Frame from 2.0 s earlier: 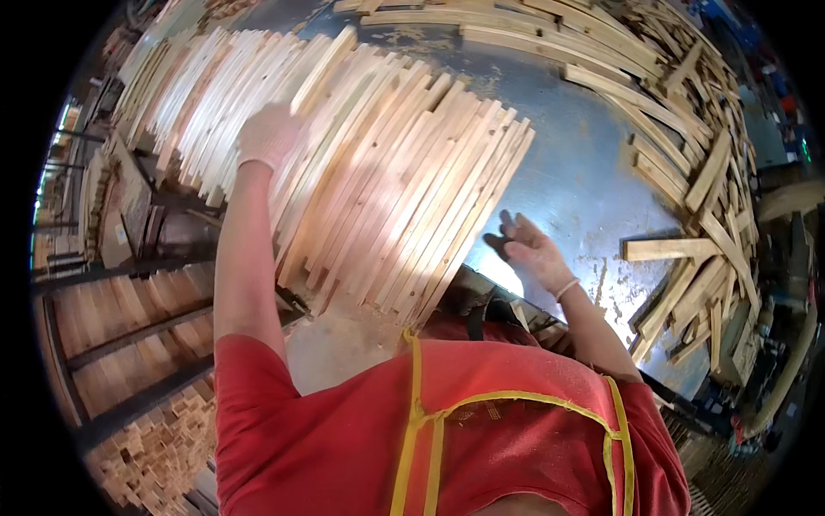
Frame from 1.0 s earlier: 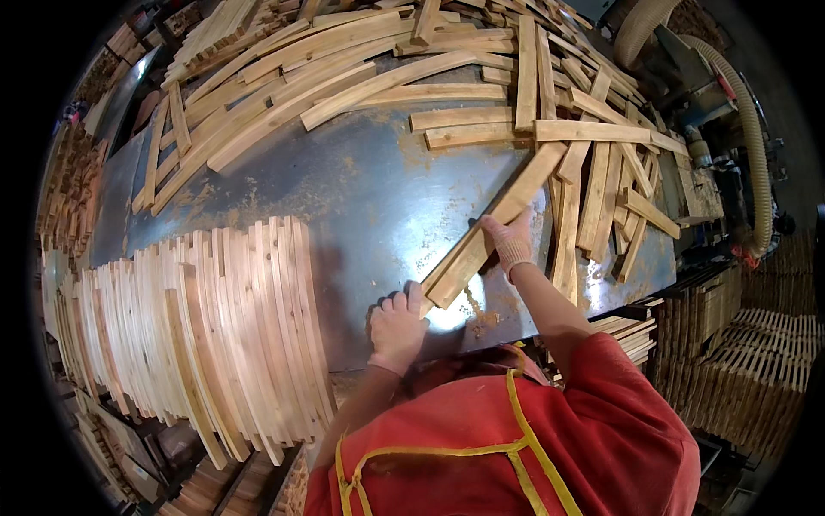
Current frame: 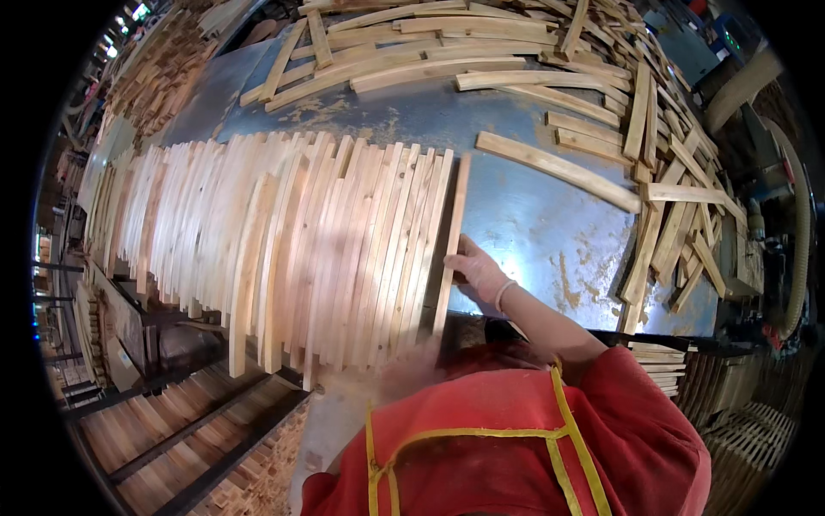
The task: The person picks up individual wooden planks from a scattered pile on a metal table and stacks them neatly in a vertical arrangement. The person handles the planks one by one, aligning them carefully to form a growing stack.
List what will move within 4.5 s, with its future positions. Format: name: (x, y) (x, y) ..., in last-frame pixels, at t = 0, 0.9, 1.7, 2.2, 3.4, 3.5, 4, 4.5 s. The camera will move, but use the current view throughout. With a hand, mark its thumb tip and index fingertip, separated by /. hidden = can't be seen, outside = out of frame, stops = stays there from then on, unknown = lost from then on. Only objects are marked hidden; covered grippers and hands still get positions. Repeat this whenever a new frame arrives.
light wooden plank: (557, 168) (557, 168) (546, 213) (437, 255) hidden hidden hidden hidden
light wooden plank: (642, 252) (641, 247) (561, 214) (447, 256) hidden hidden hidden hidden
slim wooden plank: (683, 193) (683, 193) (683, 193) (683, 193) (537, 227) (535, 226) (522, 249) (446, 246)
pair of wooden planks: (642, 114) (642, 114) (642, 114) (642, 114) (643, 168) (622, 207) (538, 241) (461, 242)
left hand: (433, 374)/(424, 342) (525, 292)/(521, 253) (463, 344)/(457, 303) (446, 307)/(434, 276) (521, 296)/(520, 279) (520, 294)/(521, 282) (515, 319)/(498, 278) (459, 312)/(452, 282)
right hand: (444, 258)/(443, 246) (592, 227)/(596, 208) (544, 228)/(564, 200) (531, 212)/(530, 197) (620, 226)/(643, 213) (597, 276)/(619, 256) (522, 253)/(533, 244) (583, 173)/(595, 158)

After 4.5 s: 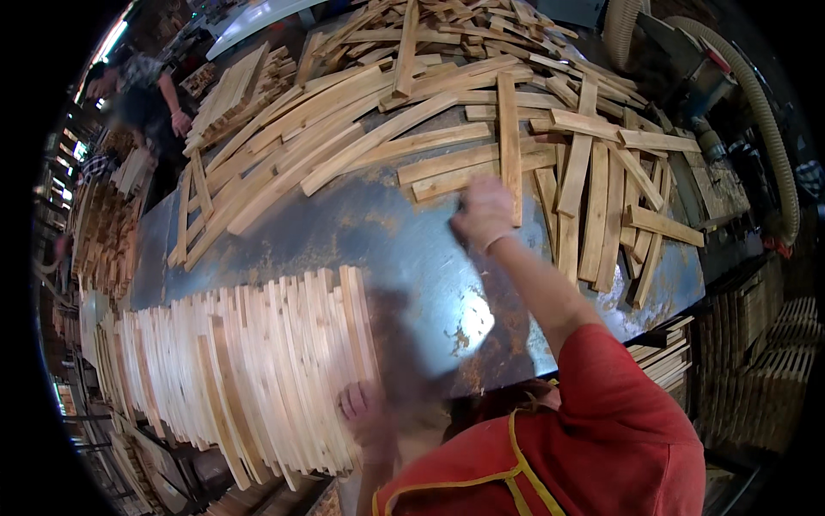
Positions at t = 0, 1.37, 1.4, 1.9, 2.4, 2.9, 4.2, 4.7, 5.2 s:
tan wooden plank: (509, 148) (382, 340) (382, 345) (381, 342) hidden hidden hidden hidden hidden
pair of narrow planks: (567, 245) (567, 245) (567, 245) (540, 268) (405, 348) (409, 328) (378, 351) (378, 351) hidden
orange-tinted wooden plank: hidden hidden hidden hidden (381, 370) (379, 365) (275, 368) (260, 400) hidden
left hand: (385, 403)/(362, 382) (443, 435)/(414, 408) (440, 435)/(411, 409) (431, 431)/(400, 405) (408, 477)/(411, 476) (371, 470)/(388, 456) (319, 419)/(313, 411) (307, 414)/(274, 404) (390, 381)/(365, 352)
right hand: (462, 214)/(470, 189) (411, 395)/(415, 368) (406, 394)/(407, 371) (535, 315)/(555, 285) (427, 380)/(425, 352) (419, 368)/(421, 336) (364, 429)/(357, 396) (398, 395)/(403, 354) (590, 239)/(619, 219)

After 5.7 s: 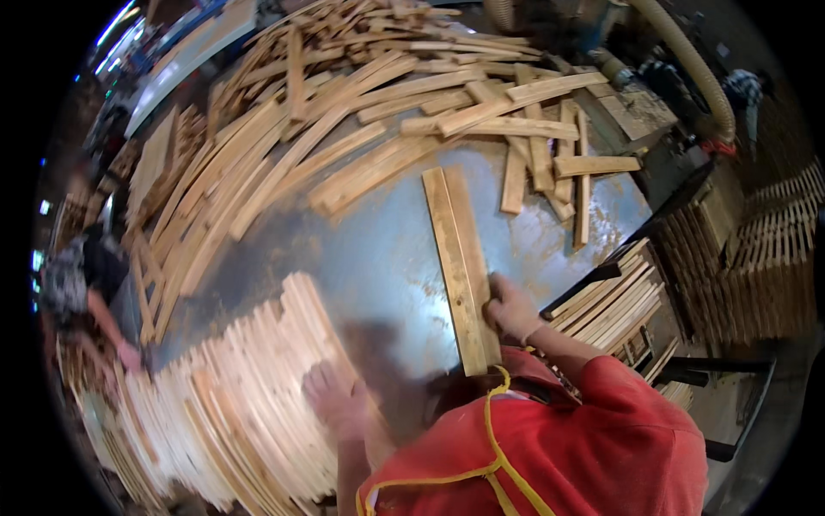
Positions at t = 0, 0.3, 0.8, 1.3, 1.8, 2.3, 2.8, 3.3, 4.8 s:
pair of brown planks: (460, 264) (455, 270) (363, 345) (354, 336) (350, 329) (347, 343) (347, 343) (347, 343) hidden
yellowish wooden plank: (596, 165) (596, 165) (596, 165) (590, 171) (533, 142) (340, 354) (261, 460) (292, 476) (292, 476)
tan wooden plank: (380, 178) (380, 178) (380, 178) (380, 178) (380, 178) (380, 178) (380, 178) (380, 178) (380, 361)
tan wooden plank: (365, 168) (365, 168) (365, 168) (365, 168) (365, 168) (365, 168) (365, 168) (365, 168) (353, 284)
left hand: (357, 383)/(323, 366) (361, 381)/(326, 362) (382, 382)/(349, 366) (426, 409)/(410, 387) (401, 396)/(382, 377) (384, 417)/(360, 402) (268, 484)/(253, 479) (389, 378)/(347, 363) (395, 460)/(361, 460)
right hand: (494, 302)/(490, 286) (442, 279)/(461, 253) (396, 377)/(383, 369) (568, 164)/(556, 164) (525, 225)/(524, 200) (442, 336)/(413, 330) (395, 386)/(384, 355) (389, 220)/(367, 192) (387, 324)/(377, 302)

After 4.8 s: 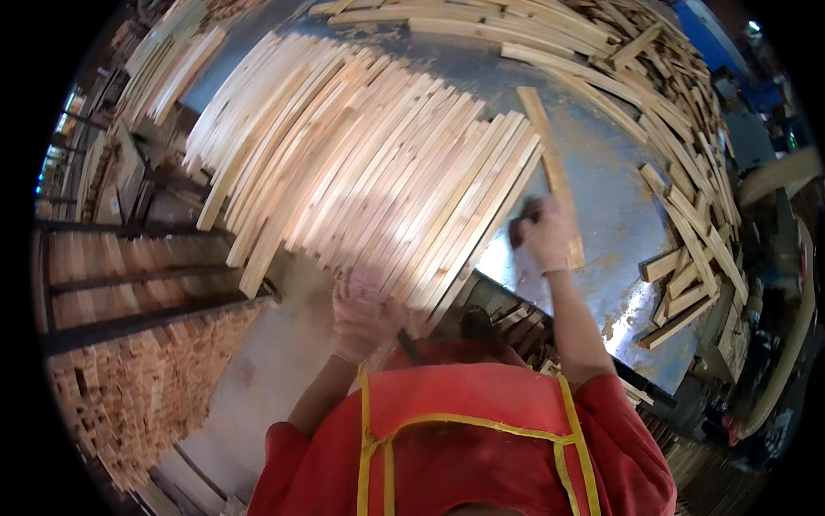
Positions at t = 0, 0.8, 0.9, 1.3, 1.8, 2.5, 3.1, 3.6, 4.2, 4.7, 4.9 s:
bundle of wooden planks: (451, 226) (483, 226) (478, 224) (502, 199) (553, 188) (476, 198) (438, 193) (438, 193) (438, 193) (438, 193) (435, 181)
bark-stained wooden plank: hidden hidden hidden hidden hidden (504, 178) (503, 173) (481, 179) (295, 192) (291, 182) (291, 182)
left hand: (391, 300)/(372, 267) (424, 264)/(411, 267) (434, 216)/(412, 213) (485, 187)/(445, 157) (482, 162)/(475, 108) (446, 250)/(446, 214) (488, 220)/(474, 197) (487, 192)/(482, 171) (326, 195)/(305, 180) (390, 209)/(386, 194) (497, 259)/(500, 243)
right hand: (525, 221)/(537, 203) (527, 232)/(533, 214) (524, 221)/(530, 205) (537, 203)/(539, 191) (602, 188)/(612, 165) (496, 243)/(507, 219) (552, 120)/(541, 109) (509, 225)/(492, 209) (514, 193)/(520, 186) (498, 215)/(505, 216) (496, 209)/(500, 224)

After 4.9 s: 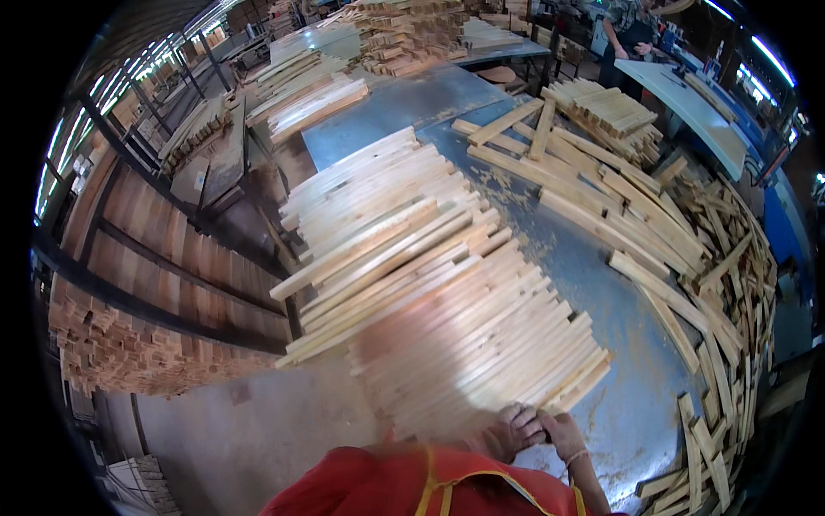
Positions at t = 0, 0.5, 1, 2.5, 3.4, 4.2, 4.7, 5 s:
bundle of wooden planks: (503, 374) (470, 292) (426, 225) (424, 242) hidden hidden hidden hidden
short wooden plank: hidden hidden hidden hidden (673, 212) (642, 333) (456, 264) (452, 265)
pair of long planks: hidden (601, 233) (601, 233) (601, 233) (601, 233) (601, 233) (601, 233) (521, 314)
left hand: (522, 451)/(531, 438) (466, 378)/(482, 360) (424, 285)/(437, 261) (402, 248)/(409, 223) (437, 266)/(437, 237) (456, 263)/(464, 230) (449, 297)/(454, 259) (435, 287)/(445, 257)
right hand: (542, 414)/(539, 424) (479, 338)/(491, 350) (452, 260)/(461, 267) (561, 294)/(576, 288) (662, 225)/(672, 229) (635, 382)/(644, 389) (428, 318)/(442, 323) (501, 328)/(531, 314)

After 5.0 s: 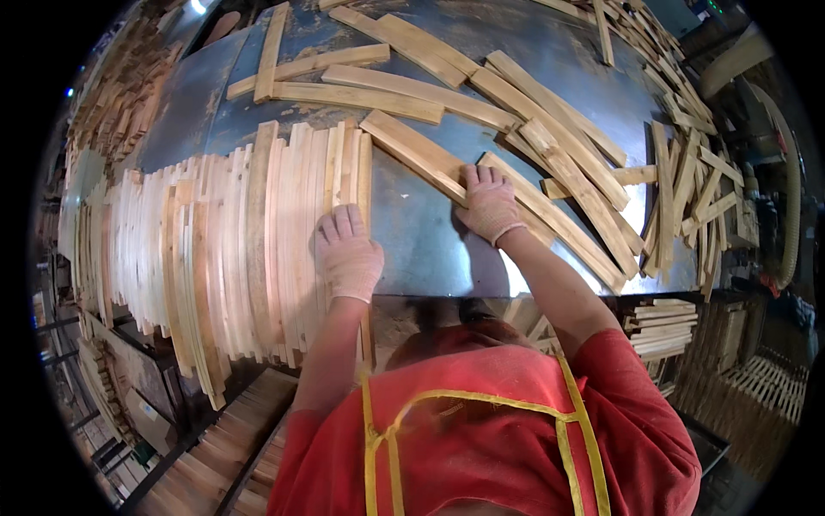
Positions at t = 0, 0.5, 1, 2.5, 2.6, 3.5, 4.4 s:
pair of long planks: (451, 178) (406, 219) (374, 234) hidden hidden hidden hidden
light wooden plank: (554, 219) (554, 219) (540, 219) (402, 225) (398, 227) hidden hidden
orange-tinted wooden plank: hidden hidden hidden (366, 232) (368, 223) (263, 221) (260, 259)
pale wooden plank: (419, 92) (419, 92) (419, 92) (419, 92) (419, 92) (394, 86) (416, 216)
left hand: (368, 243)/(347, 212) (363, 238)/(341, 214) (388, 253)/(360, 221) (369, 332)/(363, 303) (375, 318)/(360, 286) (276, 319)/(246, 303) (351, 349)/(362, 345)
right hand: (457, 210)/(467, 173) (405, 241)/(416, 212) (527, 224)/(547, 201) (397, 259)/(408, 230) (395, 260)/(404, 231) (454, 111)/(450, 86) (424, 264)/(425, 243)

